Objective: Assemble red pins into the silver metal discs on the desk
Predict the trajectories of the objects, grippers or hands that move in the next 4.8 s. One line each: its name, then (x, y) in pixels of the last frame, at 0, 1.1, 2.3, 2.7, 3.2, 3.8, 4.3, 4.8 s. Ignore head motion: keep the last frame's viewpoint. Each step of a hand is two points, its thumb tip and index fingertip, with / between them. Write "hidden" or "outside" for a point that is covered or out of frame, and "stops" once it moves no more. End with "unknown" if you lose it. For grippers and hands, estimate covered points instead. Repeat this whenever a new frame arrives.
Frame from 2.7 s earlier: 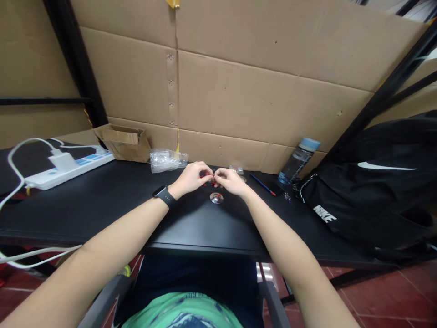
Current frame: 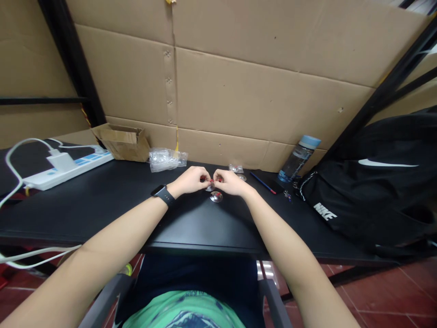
silver metal disc: (216, 196) (214, 183) (213, 173) (212, 173) (213, 174) (215, 174) stops
left hand: (209, 183)/(209, 184) (207, 179)/(209, 181) (211, 172)/(210, 172) (210, 172)/(210, 172) (210, 172)/(210, 172) (209, 175)/(210, 175) (206, 182)/(206, 173) (203, 182)/(206, 173)
right hand: (215, 184)/(214, 183) (217, 181)/(217, 183) (214, 170)/(211, 165) (213, 170)/(209, 164) (212, 173)/(209, 165) (211, 177)/(208, 167) (213, 183)/(207, 174) (214, 183)/(209, 174)

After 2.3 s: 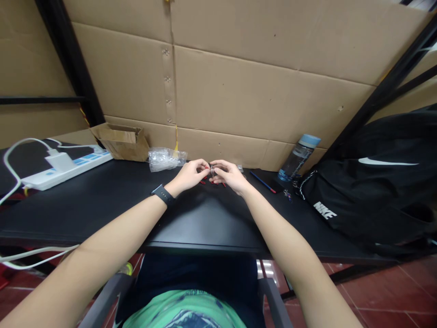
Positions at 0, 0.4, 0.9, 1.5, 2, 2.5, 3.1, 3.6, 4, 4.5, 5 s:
silver metal disc: (212, 172) (212, 172) (213, 173) (214, 173) (215, 177) (217, 175) (216, 177) stops
left hand: (210, 171)/(210, 171) (210, 171)/(210, 171) (210, 171)/(210, 172) (209, 174)/(210, 174) (205, 181)/(206, 172) (203, 181)/(205, 173) (205, 182)/(210, 180) (205, 183)/(212, 180) (206, 185)/(212, 182) (205, 188)/(207, 179) (204, 189)/(203, 179)
right hand: (214, 169)/(211, 164) (213, 170)/(209, 163) (211, 173)/(209, 164) (210, 176)/(208, 167) (213, 183)/(207, 173) (214, 182)/(209, 173) (214, 183)/(209, 174) stops

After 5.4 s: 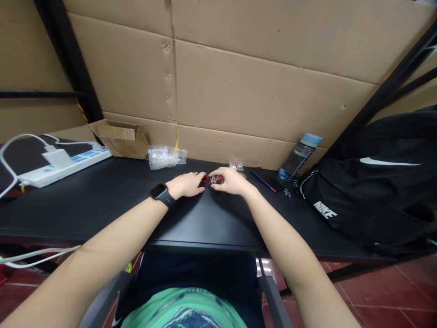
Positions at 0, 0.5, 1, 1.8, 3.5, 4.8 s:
silver metal disc: (216, 179) (216, 180) (216, 180) (217, 179) (225, 176) (222, 187)
small clear plastic bag: hidden hidden (179, 163) (184, 152) (214, 184) (213, 183)
left hand: (205, 189)/(206, 178) (207, 177)/(205, 170) (180, 171)/(179, 165) (182, 149)/(186, 143) (218, 196)/(223, 197) (213, 198)/(218, 197)
right hand: (214, 186)/(209, 177) (213, 186)/(208, 178) (213, 187)/(208, 179) (216, 184)/(211, 176) (223, 183)/(225, 178) (223, 197)/(220, 192)

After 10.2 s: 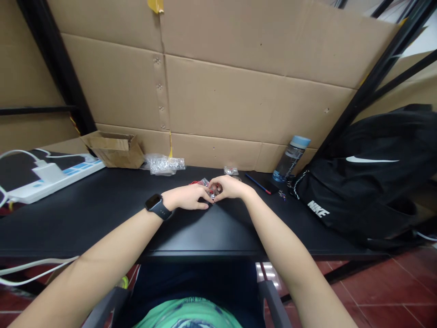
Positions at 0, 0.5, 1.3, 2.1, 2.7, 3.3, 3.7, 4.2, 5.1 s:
silver metal disc: (215, 190) (214, 189) (214, 191) (215, 191) (215, 191) (214, 190) (215, 189) (214, 183) (209, 182)
left hand: (208, 207)/(215, 206) (207, 206)/(214, 204) (209, 210)/(218, 206) (209, 212)/(219, 205) (203, 199)/(213, 191) (208, 192)/(208, 193) (210, 188)/(212, 190) (210, 182)/(211, 184) (206, 172)/(206, 173)
right hand: (215, 203)/(209, 191) (212, 197)/(212, 185) (218, 200)/(211, 190) (215, 192)/(209, 188) (224, 198)/(217, 191) (221, 200)/(217, 191) (216, 201)/(217, 192) (214, 189)/(216, 187) (214, 178)/(212, 178)

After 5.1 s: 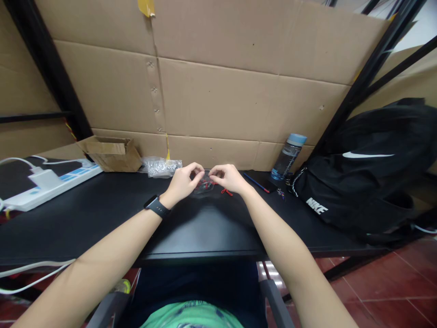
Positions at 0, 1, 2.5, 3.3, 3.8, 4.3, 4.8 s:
left hand: (203, 173)/(203, 174) (201, 172)/(201, 172) (201, 183)/(205, 177) (202, 184)/(202, 184) (206, 187)/(204, 184) (201, 188)/(200, 190) (204, 191)/(207, 181)
right hand: (211, 178)/(210, 178) (210, 176)/(205, 175) (211, 186)/(207, 179) (212, 186)/(211, 186) (213, 185)/(213, 186) (211, 187)/(210, 185) (208, 191)/(209, 191)

